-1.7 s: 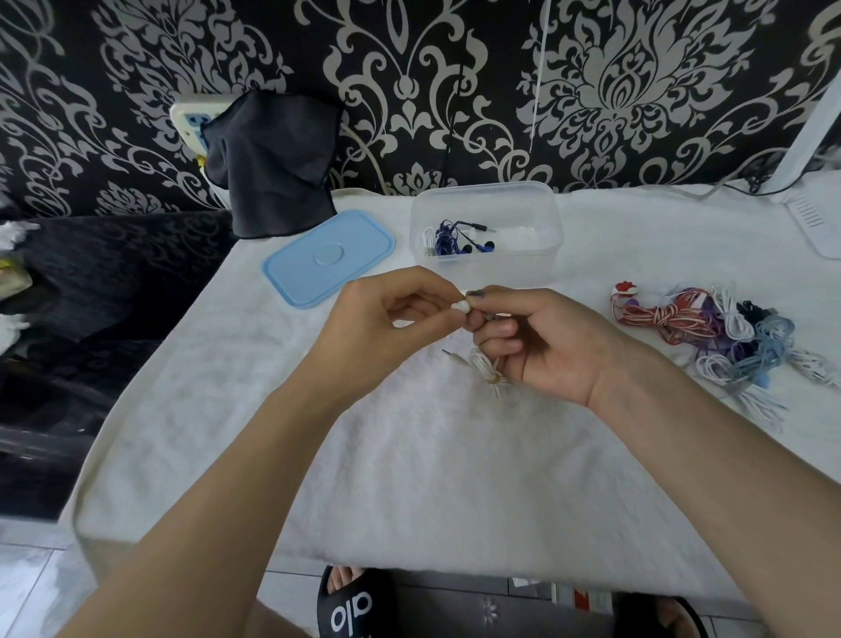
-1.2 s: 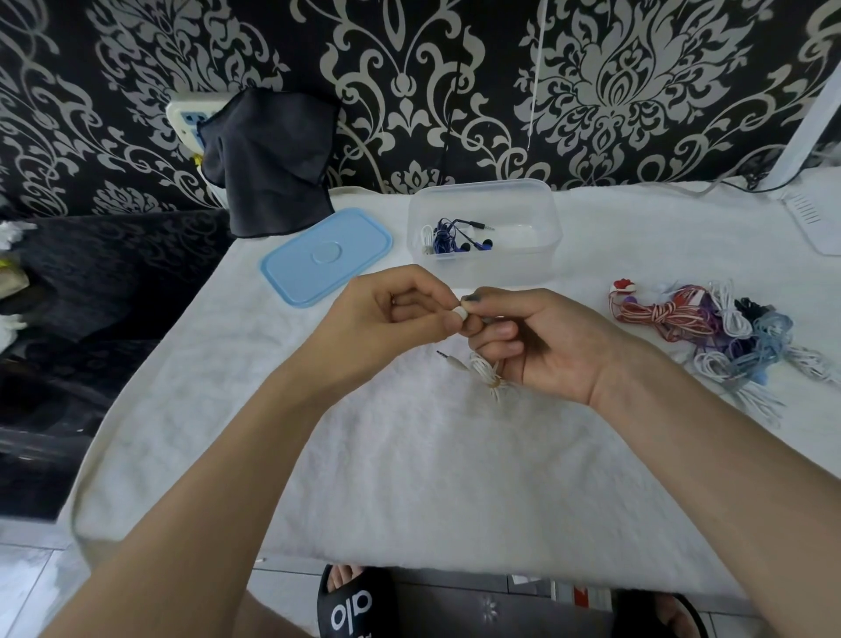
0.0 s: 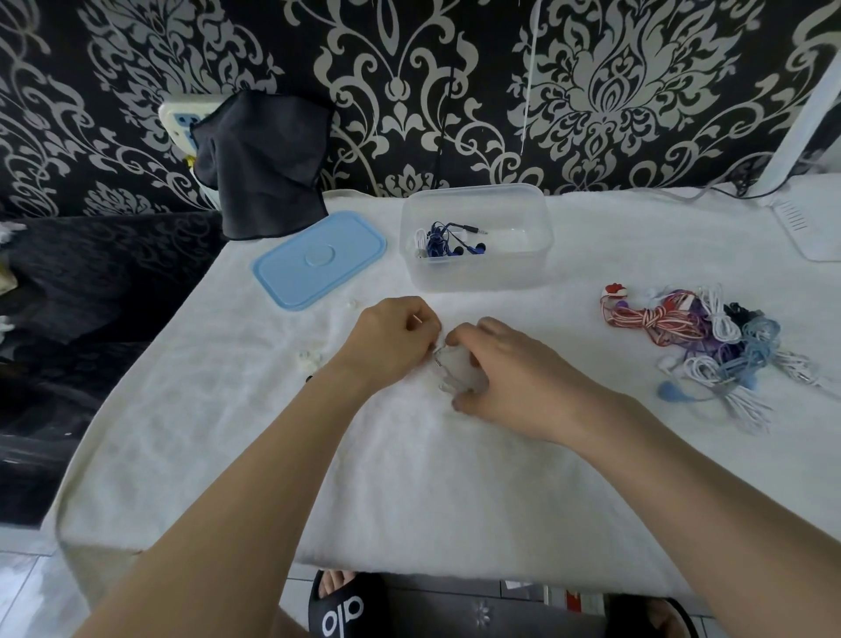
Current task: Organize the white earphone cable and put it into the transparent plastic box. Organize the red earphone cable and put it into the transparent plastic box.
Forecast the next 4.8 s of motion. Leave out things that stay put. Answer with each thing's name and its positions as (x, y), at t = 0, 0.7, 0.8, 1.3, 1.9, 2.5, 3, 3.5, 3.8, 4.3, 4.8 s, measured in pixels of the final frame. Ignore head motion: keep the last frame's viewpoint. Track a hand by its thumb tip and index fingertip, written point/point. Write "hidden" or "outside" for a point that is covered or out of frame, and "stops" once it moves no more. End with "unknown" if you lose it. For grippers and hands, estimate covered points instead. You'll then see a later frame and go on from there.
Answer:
white earphone cable: (457, 371) (487, 200) (483, 233) (465, 239) stops
red and white earphone cable: (653, 317) (653, 317) (653, 317) (653, 317) (623, 309) (498, 353) (499, 329) (481, 344) (476, 331) (474, 328) (410, 344)
left hand: (423, 323)/(434, 334) (409, 229)/(410, 205) (417, 240)/(415, 214) (419, 248)/(412, 233) (492, 332)/(488, 320) (463, 320)/(487, 299) (437, 334)/(478, 363) (422, 343)/(433, 354) (392, 339)/(409, 346) (393, 319)/(395, 334) (330, 315)/(344, 320)
right hand: (454, 394)/(448, 341) (485, 183)/(485, 184) (484, 209)/(482, 206) (490, 216)/(477, 221) (627, 313)/(605, 308) (502, 315)/(487, 285) (492, 301)/(485, 289) (493, 308)/(483, 282) (431, 376)/(410, 339) (403, 364)/(394, 330) (426, 336)/(408, 331)

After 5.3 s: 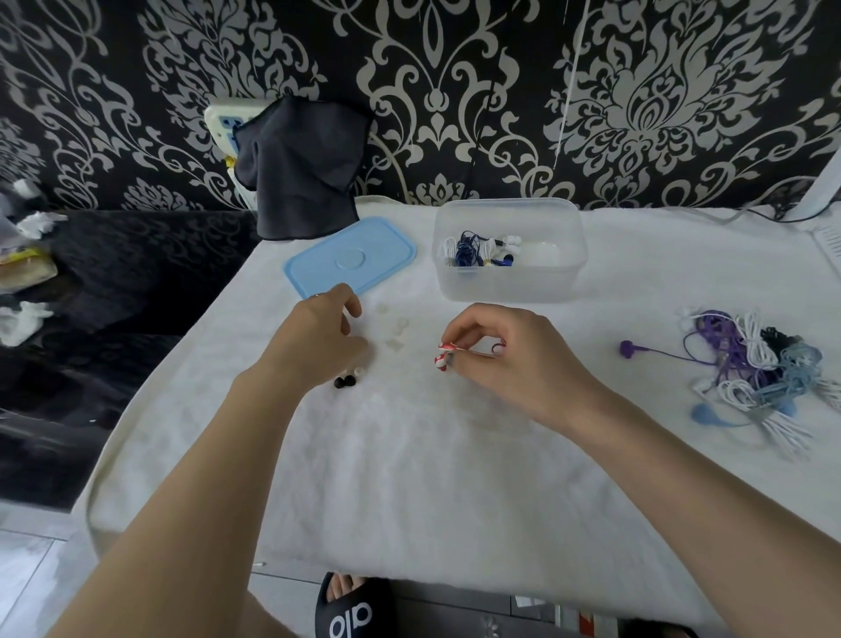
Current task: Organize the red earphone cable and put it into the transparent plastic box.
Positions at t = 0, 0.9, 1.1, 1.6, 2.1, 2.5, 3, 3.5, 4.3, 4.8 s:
red and white earphone cable: (453, 354) (454, 365) (457, 362) (461, 365) (490, 359) (489, 359) (485, 357) (493, 363) (501, 371) (487, 384)
small white silicone ear tip: hidden hidden (347, 361) (424, 339) (440, 328) (443, 325) (447, 322) hidden hidden hidden
left hand: (354, 340)/(358, 317) (340, 357)/(340, 350) (341, 364)/(348, 359) (420, 351)/(421, 343) (439, 338)/(442, 335) (436, 331)/(449, 332) (432, 321)/(449, 329) (445, 316)/(457, 327) (450, 302)/(464, 312) (458, 295)/(463, 300)
right hand: (445, 355)/(445, 346) (444, 345)/(434, 343) (444, 338)/(432, 337) (453, 330)/(443, 328) (459, 323)/(452, 321) (462, 322)/(455, 319) (461, 323)/(461, 319) (471, 319)/(470, 318) (482, 309)/(477, 312) (477, 303)/(468, 296)

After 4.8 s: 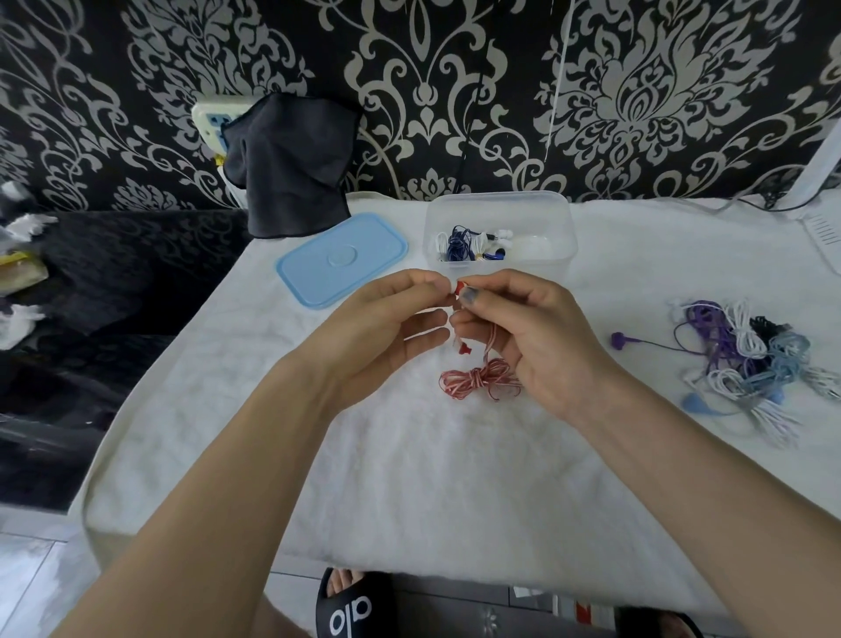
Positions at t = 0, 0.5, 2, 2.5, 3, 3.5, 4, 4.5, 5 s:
small white silicone ear tip: hidden (455, 286) (437, 281) (440, 305) (443, 301) (443, 302) (446, 300) (455, 288) (455, 288)
left hand: (448, 290)/(453, 295) (453, 290)/(455, 292) (428, 290)/(432, 294) (444, 321)/(439, 306) (435, 308)/(447, 297) (440, 313)/(439, 299) (436, 306)/(435, 293) (444, 292)/(452, 287) (442, 291)/(446, 289)

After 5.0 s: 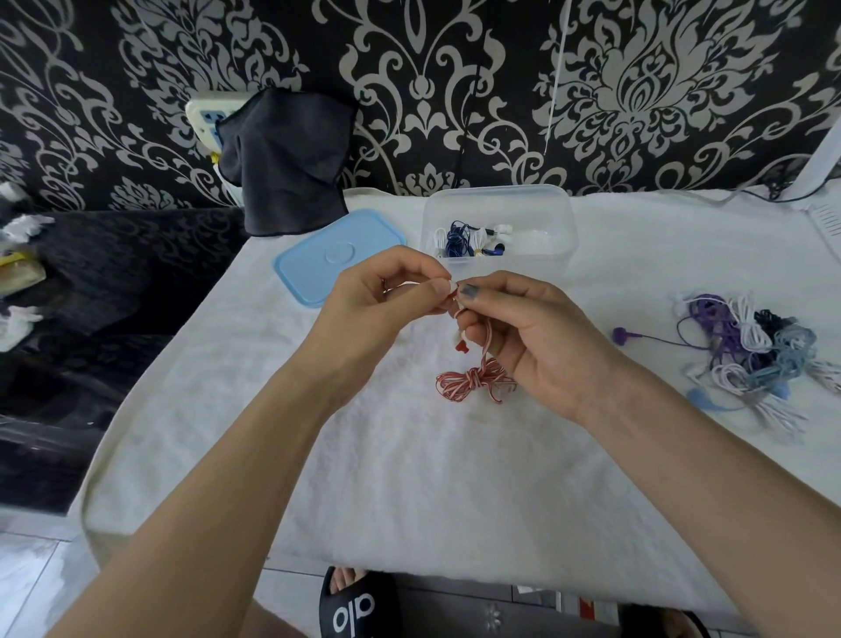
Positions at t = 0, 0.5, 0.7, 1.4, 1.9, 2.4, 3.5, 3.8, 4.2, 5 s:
red and white earphone cable: (474, 379) (471, 392) (471, 396) (474, 399) (471, 405) (474, 416) (483, 413) (474, 416) stops
small white silicone ear tip: (452, 285) (452, 290) (452, 295) (444, 298) (436, 301) (416, 322) (416, 364) (415, 375) stops
left hand: (439, 288)/(444, 286) (440, 296)/(443, 286) (440, 294)/(443, 296) (444, 310)/(441, 297) (436, 312)/(433, 302) (413, 326)/(418, 322) (419, 373)/(420, 353) (425, 329)/(436, 336) (421, 310)/(424, 327) (353, 376)/(354, 370)
right hand: (463, 295)/(454, 297) (462, 299)/(456, 300) (461, 298)/(451, 300) (466, 296)/(449, 305) (468, 291)/(443, 314) (457, 320)/(443, 314) (494, 324)/(480, 307) (461, 315)/(450, 298) (448, 317)/(436, 313) (435, 326)/(425, 323)

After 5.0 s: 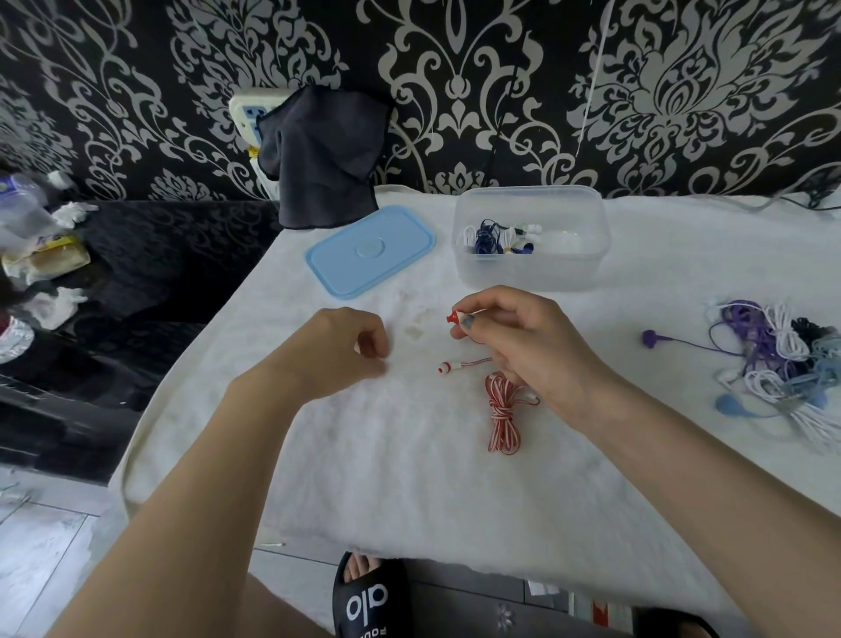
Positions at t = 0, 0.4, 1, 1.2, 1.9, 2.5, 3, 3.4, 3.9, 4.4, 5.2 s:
small white silicone ear tip: hidden hidden (451, 313) (451, 309) (456, 297) (458, 299) (460, 300) (471, 289) (475, 289) (471, 286) (475, 293)
left hand: (381, 366)/(382, 360) (379, 356)/(386, 353) (454, 319)/(448, 317) (452, 314)/(445, 310) (448, 303)/(450, 299) (453, 305)/(454, 299) (455, 306)/(451, 302) (461, 293)/(464, 298) (471, 293)/(476, 288) (469, 291)/(469, 292) (471, 302)/(448, 308)
right hand: (466, 319)/(456, 316) (474, 314)/(466, 311) (475, 309)/(466, 307) (477, 309)/(471, 305) (474, 304)/(467, 301) (477, 305)/(465, 300) (477, 306)/(464, 302) (485, 297)/(467, 293) (487, 295)/(466, 287) (485, 297)/(450, 291) (485, 306)/(456, 306)

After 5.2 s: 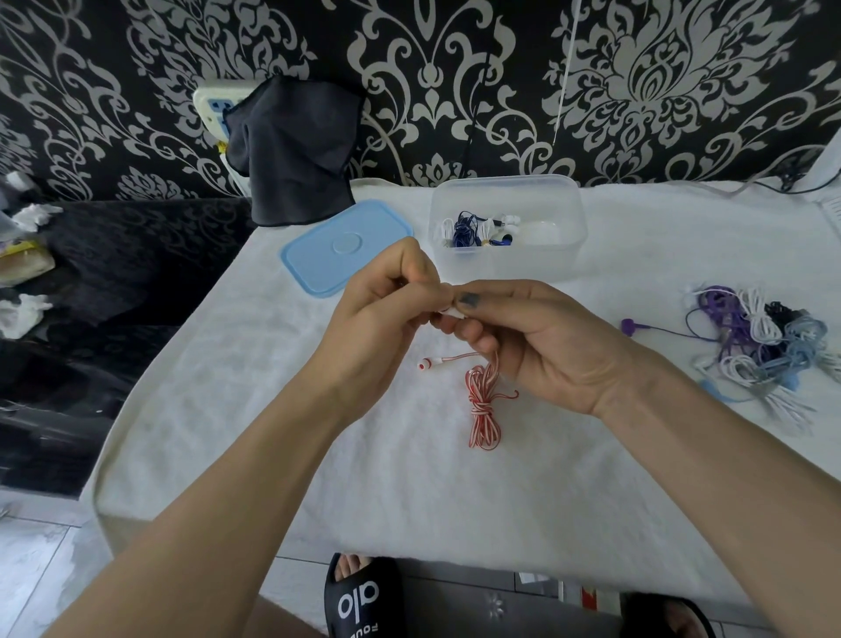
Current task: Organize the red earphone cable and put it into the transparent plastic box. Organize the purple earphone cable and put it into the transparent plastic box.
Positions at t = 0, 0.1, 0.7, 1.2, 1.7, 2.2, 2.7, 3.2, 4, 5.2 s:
red and white earphone cable: (482, 406) (483, 405) (483, 403) (485, 402) (485, 404) (483, 404) (485, 394) (494, 275) (522, 227) (539, 229)
purple earphone cable: (725, 318) (725, 318) (725, 318) (725, 318) (725, 318) (725, 318) (725, 318) (725, 318) (725, 318) (614, 351)
left hand: (445, 298)/(420, 305) (446, 292)/(421, 303) (433, 270)/(454, 290) (456, 289)/(456, 288) (457, 312)/(455, 291) (435, 309)/(436, 320) (443, 365)/(444, 343) (458, 261)/(466, 260) (473, 210)/(494, 173) (516, 346)/(515, 321)
right hand: (458, 302)/(430, 302) (457, 300)/(433, 299) (468, 297)/(440, 294) (478, 291)/(452, 287) (471, 296)/(444, 292) (485, 322)/(468, 296) (468, 388)/(458, 355) (492, 253)/(484, 239) (525, 191)/(518, 186) (610, 302)/(583, 287)

